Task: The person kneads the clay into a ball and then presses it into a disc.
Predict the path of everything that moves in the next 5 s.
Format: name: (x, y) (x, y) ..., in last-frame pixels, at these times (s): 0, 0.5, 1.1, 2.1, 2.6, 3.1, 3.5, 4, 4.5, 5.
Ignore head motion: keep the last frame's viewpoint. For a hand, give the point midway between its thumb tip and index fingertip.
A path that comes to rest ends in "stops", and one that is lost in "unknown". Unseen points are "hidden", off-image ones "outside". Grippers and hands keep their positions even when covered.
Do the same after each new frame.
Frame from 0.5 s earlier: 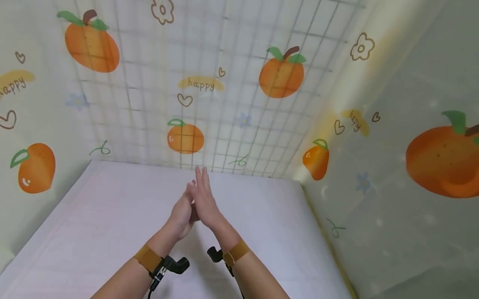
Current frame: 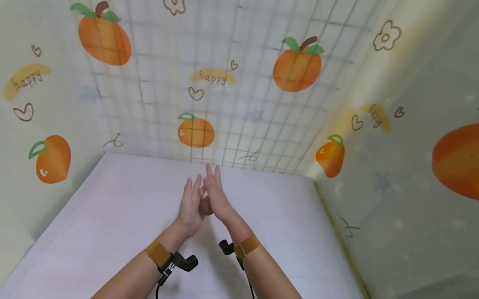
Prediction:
brown clay ball: (205, 206) (198, 206) (194, 203) (197, 198) (197, 196) (194, 198) (201, 196) (200, 193) (197, 198) (195, 197)
left hand: (213, 173) (211, 168) (209, 163) (209, 157) (208, 153) (207, 156) stops
right hand: (219, 172) (217, 169) (217, 168) (216, 159) (218, 159) (213, 159) (216, 153) (216, 149) (213, 154) (212, 156)

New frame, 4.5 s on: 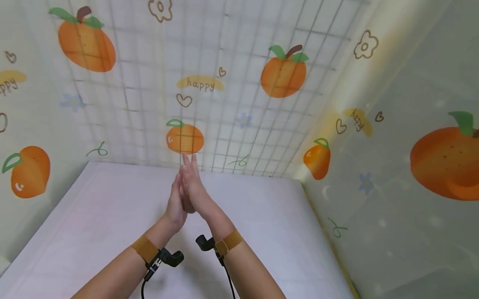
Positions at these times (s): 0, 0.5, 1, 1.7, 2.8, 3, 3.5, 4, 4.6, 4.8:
brown clay ball: (188, 205) (186, 204) (182, 210) (179, 210) (183, 205) (186, 204) (183, 204) (189, 202) (193, 207) (188, 208)
right hand: (203, 160) (202, 162) (198, 172) (199, 170) (206, 166) (206, 159) (202, 164) (209, 165) (211, 167) (206, 167)

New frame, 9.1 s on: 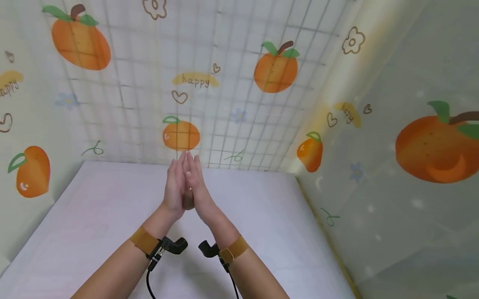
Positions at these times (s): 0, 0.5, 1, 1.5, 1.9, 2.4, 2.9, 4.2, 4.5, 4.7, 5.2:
brown clay ball: (188, 200) (190, 202) (192, 205) (184, 207) (182, 206) (188, 205) (186, 209) (182, 207) (183, 205) (179, 205) (183, 204)
left hand: (201, 157) (198, 161) (204, 170) (199, 169) (194, 166) (199, 169) (197, 172) (195, 170) (192, 165) stops
right hand: (207, 159) (208, 160) (208, 158) (200, 162) (201, 168) (203, 161) (199, 164) (198, 164) (202, 170) (198, 169) (201, 167)

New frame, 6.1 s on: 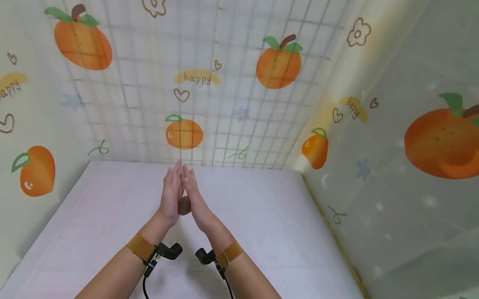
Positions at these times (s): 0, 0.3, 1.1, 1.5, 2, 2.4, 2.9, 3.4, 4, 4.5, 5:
left hand: (194, 164) (201, 170) (201, 172) (194, 166) (200, 171) (192, 165) (198, 169) (199, 173) (192, 165) (197, 166) (200, 168)
right hand: (204, 169) (202, 164) (198, 163) (204, 166) (198, 162) (198, 167) (202, 164) (200, 166) (201, 170) (205, 165) (201, 165)

